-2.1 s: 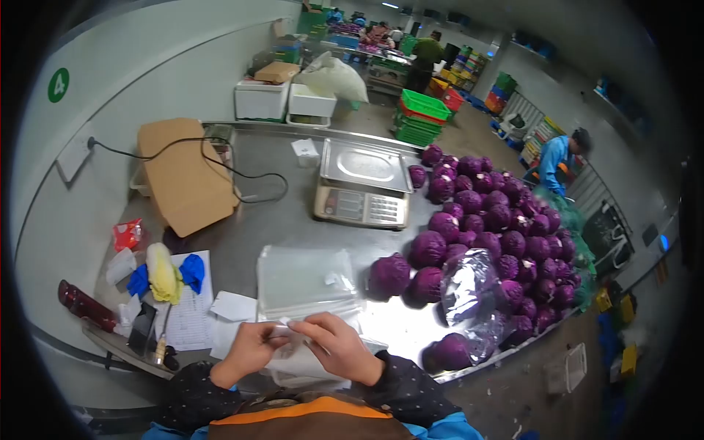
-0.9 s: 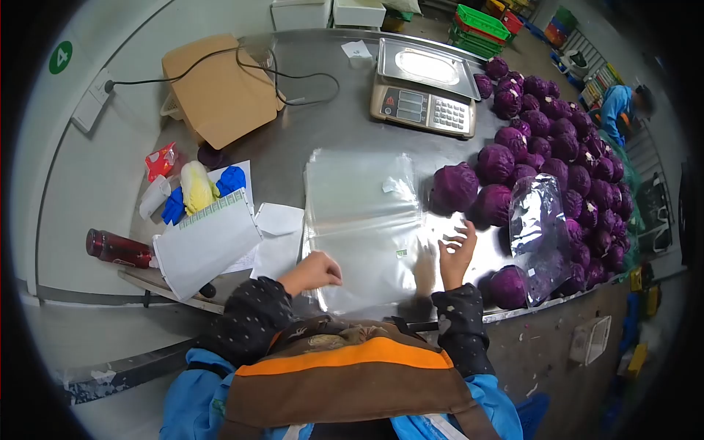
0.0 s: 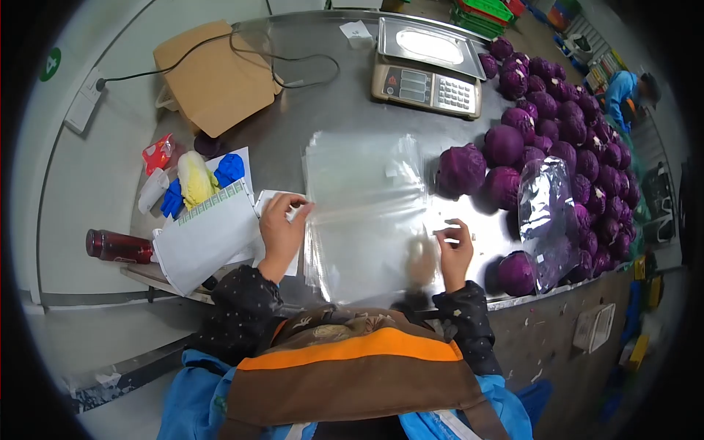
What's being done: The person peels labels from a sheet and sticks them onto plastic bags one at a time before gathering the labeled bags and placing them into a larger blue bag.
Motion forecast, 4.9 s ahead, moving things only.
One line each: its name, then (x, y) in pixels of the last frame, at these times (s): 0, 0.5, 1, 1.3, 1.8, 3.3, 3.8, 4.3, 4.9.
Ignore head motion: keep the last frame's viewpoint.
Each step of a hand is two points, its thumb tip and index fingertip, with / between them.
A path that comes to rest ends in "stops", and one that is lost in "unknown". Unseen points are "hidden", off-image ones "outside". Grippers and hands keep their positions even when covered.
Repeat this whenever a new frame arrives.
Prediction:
white sheet of green labels: (207, 235) (207, 235) (207, 235) (211, 232) (244, 280) (299, 294) (312, 288) (255, 264) (238, 248)
clear plastic bag: (368, 244) (364, 180) hidden hidden hidden hidden hidden hidden hidden
clear plastic bag: hidden (368, 253) (361, 186) (364, 170) stops
left hand: (326, 224)/(319, 221) (337, 239)/(333, 231) (290, 168)/(291, 170) (222, 203)/(213, 195) (281, 235)/(274, 218) (308, 278)/(308, 259) (305, 275)/(304, 258) (282, 258)/(284, 232) (339, 266)/(341, 253)
right hand: (434, 236)/(446, 221) (424, 239)/(428, 236) (386, 272)/(376, 257) (352, 257)/(348, 229) (296, 236)/(300, 199) (344, 263)/(334, 249) (359, 260)/(342, 223) (419, 236)/(452, 206) (414, 241)/(431, 218)

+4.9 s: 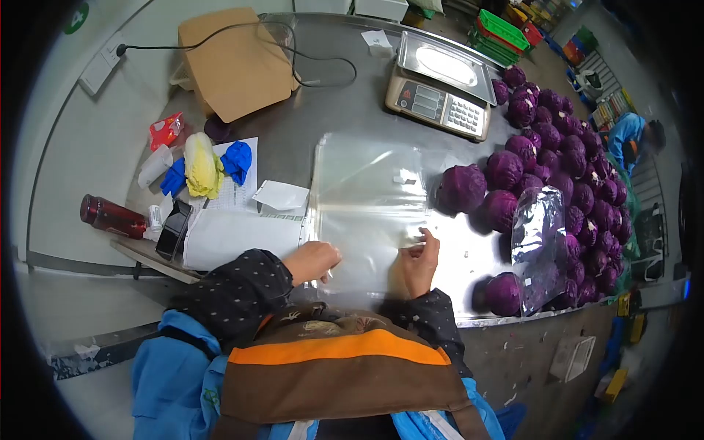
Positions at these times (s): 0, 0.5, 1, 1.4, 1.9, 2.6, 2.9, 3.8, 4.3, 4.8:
white sheet of green labels: (242, 236) (242, 236) (242, 236) (242, 236) (242, 236) (265, 258) (274, 279) (285, 291) (297, 287) (251, 266)
clear plastic bag: (368, 253) (369, 249) (368, 249) (368, 249) (360, 247) (366, 176) stops
left hand: (334, 266)/(338, 254) (337, 257)/(336, 252) (335, 272)/(330, 264) (339, 257)/(340, 252) (334, 267)/(333, 267) (268, 243)/(265, 225) (284, 263)/(278, 241) (300, 275)/(298, 260) (301, 277)/(295, 262) (259, 254)/(260, 234)
right hand: (410, 250)/(428, 230) (449, 252)/(462, 245) (442, 250)/(451, 244) (452, 257)/(453, 256) (411, 255)/(415, 248) (367, 251)/(368, 236) (324, 253)/(327, 243) (323, 273)/(323, 250) (341, 278)/(335, 241) (362, 278)/(369, 235)

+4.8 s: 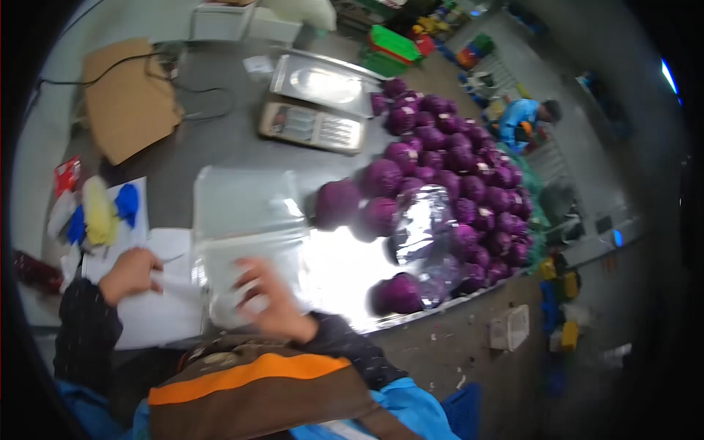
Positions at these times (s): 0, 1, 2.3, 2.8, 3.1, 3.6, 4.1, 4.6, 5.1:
white sheet of green labels: (156, 306) (124, 274) (135, 284) (135, 302) (112, 283) (149, 315) (108, 293) (108, 293) (138, 299)
clear plastic bag: (253, 277) (244, 225) (247, 203) (247, 203) (247, 203) (247, 203) (247, 203) hidden hidden
clear plastic bag: hidden hidden (234, 278) (234, 278) (234, 278) (234, 278) (254, 279) (249, 245) (245, 200)
left hand: (160, 293)/(157, 273) (210, 258)/(208, 255) (149, 258)/(143, 244) (165, 296)/(164, 274) (169, 301)/(166, 282) (181, 303)/(179, 284) (229, 304)/(227, 297) (210, 241)/(210, 243) (100, 276)/(93, 263)
right hand: (250, 301)/(246, 259) (324, 261)/(337, 246) (309, 281)/(310, 272) (190, 289)/(190, 272) (187, 294)/(184, 276) (208, 298)/(201, 290) (314, 266)/(318, 256) (316, 278)/(328, 267) (188, 283)/(190, 263)

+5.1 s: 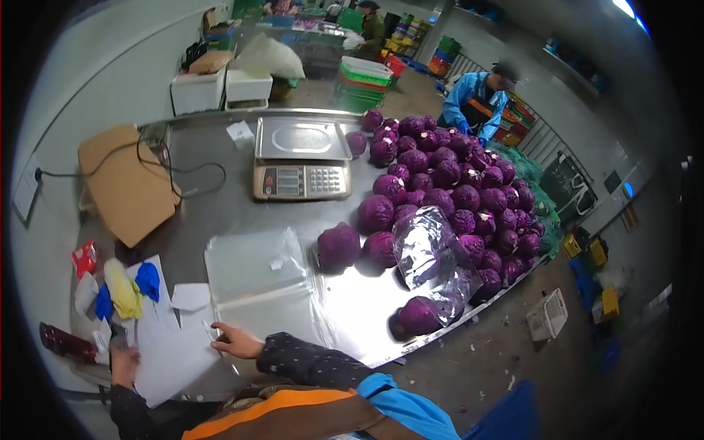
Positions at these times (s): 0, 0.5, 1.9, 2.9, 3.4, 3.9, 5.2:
white sheet of green labels: (171, 361) (171, 345) (204, 315) (237, 328) (229, 351) (247, 349) (152, 330)
left hand: (132, 346)/(123, 336) (130, 356)/(112, 328) (189, 334)/(184, 306) (210, 331)/(207, 320) (214, 340)/(216, 327) (218, 341)/(218, 332) (243, 348)/(240, 342)
right hand: (215, 343)/(213, 325) (202, 331)/(195, 298) (326, 304)/(323, 283) (321, 315)/(319, 291) (224, 338)/(206, 322) (243, 337)/(229, 288) (340, 311)/(361, 293)

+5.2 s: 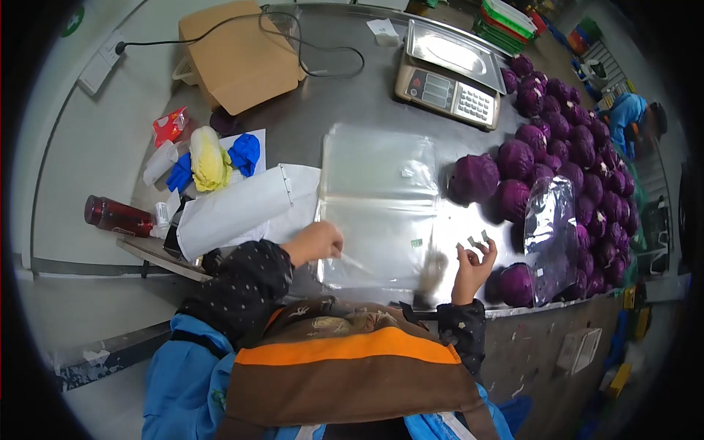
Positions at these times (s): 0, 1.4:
clear plastic bag: (376, 242) (381, 173)
left hand: (336, 254)/(335, 246) (344, 224)/(342, 215)
right hand: (459, 249)/(486, 238) (435, 250)/(438, 247)

